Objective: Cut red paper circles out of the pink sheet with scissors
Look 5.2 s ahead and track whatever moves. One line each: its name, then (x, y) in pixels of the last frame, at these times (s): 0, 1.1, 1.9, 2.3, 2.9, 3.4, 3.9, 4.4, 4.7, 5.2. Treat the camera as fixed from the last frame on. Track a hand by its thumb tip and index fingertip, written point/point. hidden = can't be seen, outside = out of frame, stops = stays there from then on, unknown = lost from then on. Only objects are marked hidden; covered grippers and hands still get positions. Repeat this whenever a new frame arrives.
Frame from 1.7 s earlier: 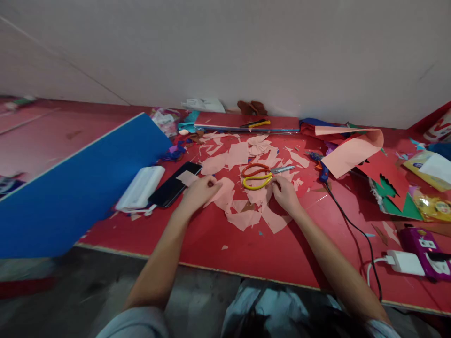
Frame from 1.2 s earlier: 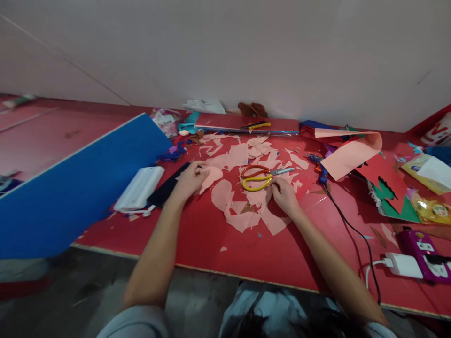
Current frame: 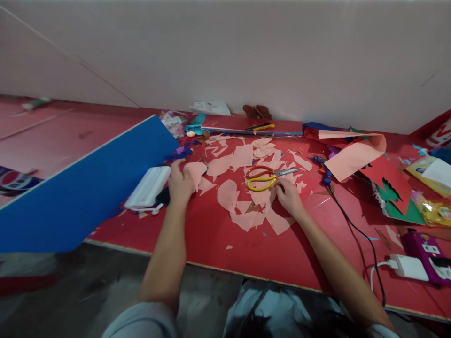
rectangular pink paper piece: (242, 156) (242, 156) (242, 156) (242, 156) (242, 156) (242, 156) (243, 154) (244, 152) (252, 150) (291, 157)
leaf-shaped pink paper scrap: (195, 173) (219, 172) stops
left hand: (187, 168)/(184, 160) (214, 167)/(215, 166) (237, 166)/(239, 167) (268, 174)/(267, 171) (258, 163)/(259, 161) (257, 164)/(258, 161) (256, 165)/(256, 163) (253, 166)/(254, 163) (264, 163)/(263, 157) (281, 174)/(288, 164)
right hand: (278, 187)/(273, 188) (279, 188)/(273, 189) (287, 183)/(282, 178) (302, 181)/(299, 176) (299, 181)/(295, 177) (298, 182)/(294, 180) (299, 182)/(294, 180) (299, 183)/(294, 181) (298, 183)/(294, 181) (291, 175)/(286, 169)

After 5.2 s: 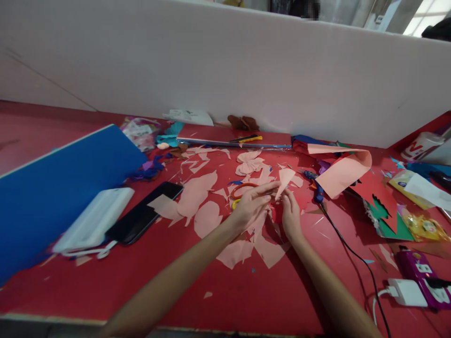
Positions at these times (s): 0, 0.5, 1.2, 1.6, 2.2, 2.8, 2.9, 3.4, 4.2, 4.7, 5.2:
rectangular pink paper piece: (285, 179) (277, 188) (289, 183) (291, 182) (290, 180) (290, 180) (289, 181) (294, 177) (282, 182) (275, 183) (274, 181)
red paper circle: (276, 208) (276, 208) (276, 208) (276, 208) (276, 208) (284, 211) (284, 210) (281, 193) (278, 192) stops
left hand: (273, 198)/(281, 185) (251, 201)/(266, 190) (249, 201)/(257, 196) (249, 201)/(258, 198) (260, 211)/(271, 203) (276, 209)/(276, 208) (276, 206)/(276, 209) (271, 192)/(275, 197) (271, 192)/(270, 198) (272, 195)/(269, 181) unknown
right hand: (284, 196)/(278, 188) (283, 192)/(283, 188) (293, 189)/(297, 182) (296, 190)/(299, 183) (295, 189)/(294, 192) (294, 190)/(293, 196) (293, 191)/(294, 196) (294, 189)/(296, 195) (287, 193)/(282, 195) (282, 191)/(283, 198) (282, 186)/(281, 187)

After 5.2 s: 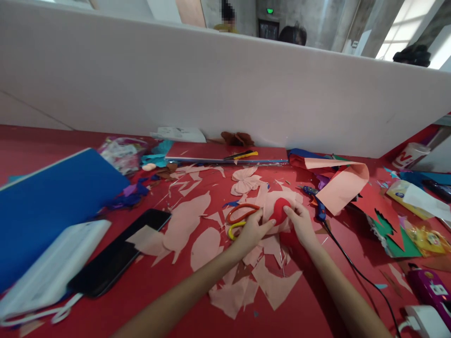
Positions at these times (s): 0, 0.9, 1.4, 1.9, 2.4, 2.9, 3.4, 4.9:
red paper circle: (281, 210) (277, 205) (280, 201) (283, 205) (282, 204) (280, 204) (281, 207) (272, 223)
right hand: (283, 206)/(282, 207) (280, 203)/(287, 209) (284, 198)/(292, 205) (291, 204)/(294, 214) (288, 210)/(286, 214) (285, 214)/(280, 208) (285, 212)/(283, 214) (281, 214)/(280, 208)

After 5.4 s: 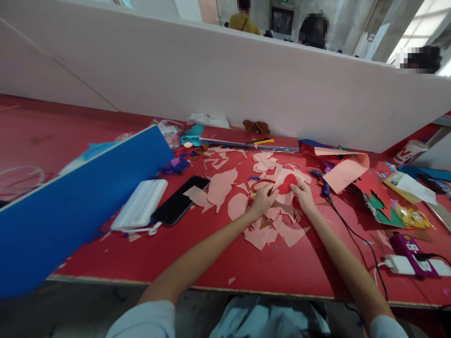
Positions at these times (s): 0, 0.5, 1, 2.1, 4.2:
red and yellow handled scissors: (263, 186) (269, 193) (270, 194) (261, 187) (261, 187)
rectangular pink paper piece: (285, 178) (290, 181) (291, 186) (283, 192) (281, 196)
red paper circle: (288, 184) (290, 185) (292, 185) (283, 190) (283, 195)
left hand: (276, 191)/(270, 196) (265, 194)/(270, 186) (268, 200)/(266, 192) (280, 197)/(280, 190) (281, 196)/(276, 199)
right hand: (290, 185)/(288, 184) (295, 184)/(294, 190) (295, 184)/(296, 191) (284, 191)/(281, 193) (284, 194)/(287, 199)

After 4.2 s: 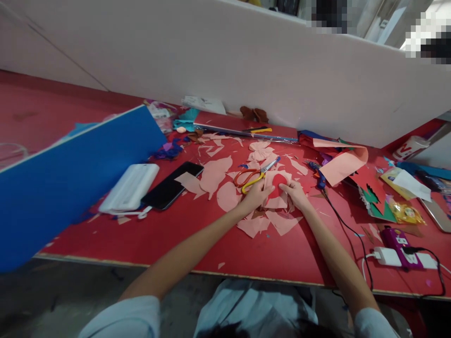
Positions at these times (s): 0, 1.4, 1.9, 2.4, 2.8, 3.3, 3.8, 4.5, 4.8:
red and yellow handled scissors: (255, 177) (261, 177) (258, 180) (253, 174) (260, 185) stops
rectangular pink paper piece: (276, 186) (280, 182) (287, 175) (290, 172) (291, 173) stops
red paper circle: (278, 185) (282, 178) (288, 173) (294, 171) stops
left hand: (275, 186)/(271, 189) (259, 176)/(258, 176) (257, 185)/(248, 180) (251, 179)/(255, 172) (259, 188)/(261, 179) (258, 187)/(257, 183) (258, 186)/(259, 178) (257, 183)/(259, 176) (260, 186)/(262, 177)
right hand: (279, 184)/(281, 190) (285, 178)/(285, 185) (292, 175)/(292, 182) (298, 172)/(304, 184) stops

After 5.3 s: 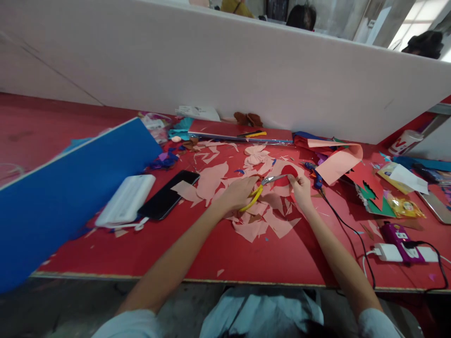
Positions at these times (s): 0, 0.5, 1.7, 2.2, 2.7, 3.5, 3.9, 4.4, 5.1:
red and yellow handled scissors: (258, 188) (258, 188) (259, 188) (253, 184) (249, 181) (252, 186) stops
rectangular pink paper piece: (285, 178) (284, 178) (286, 177) (294, 174) (296, 172) (282, 174) (281, 176) stops
red paper circle: (287, 175) (287, 175) (289, 173) (297, 171) (298, 170) hidden hidden hidden hidden
left hand: (259, 190)/(260, 182) (258, 191)/(257, 186) (256, 192)/(259, 182) (251, 188)/(252, 177) (243, 186)/(248, 174) (250, 190)/(252, 179) (252, 191)/(252, 182) (245, 194)/(252, 181) (242, 195)/(252, 182)
right hand: (290, 174)/(295, 185) (289, 175)/(296, 185) (291, 173)/(297, 184) (299, 171)/(303, 177) (301, 165)/(300, 169) (289, 175)/(285, 178) (287, 176)/(284, 179) stops

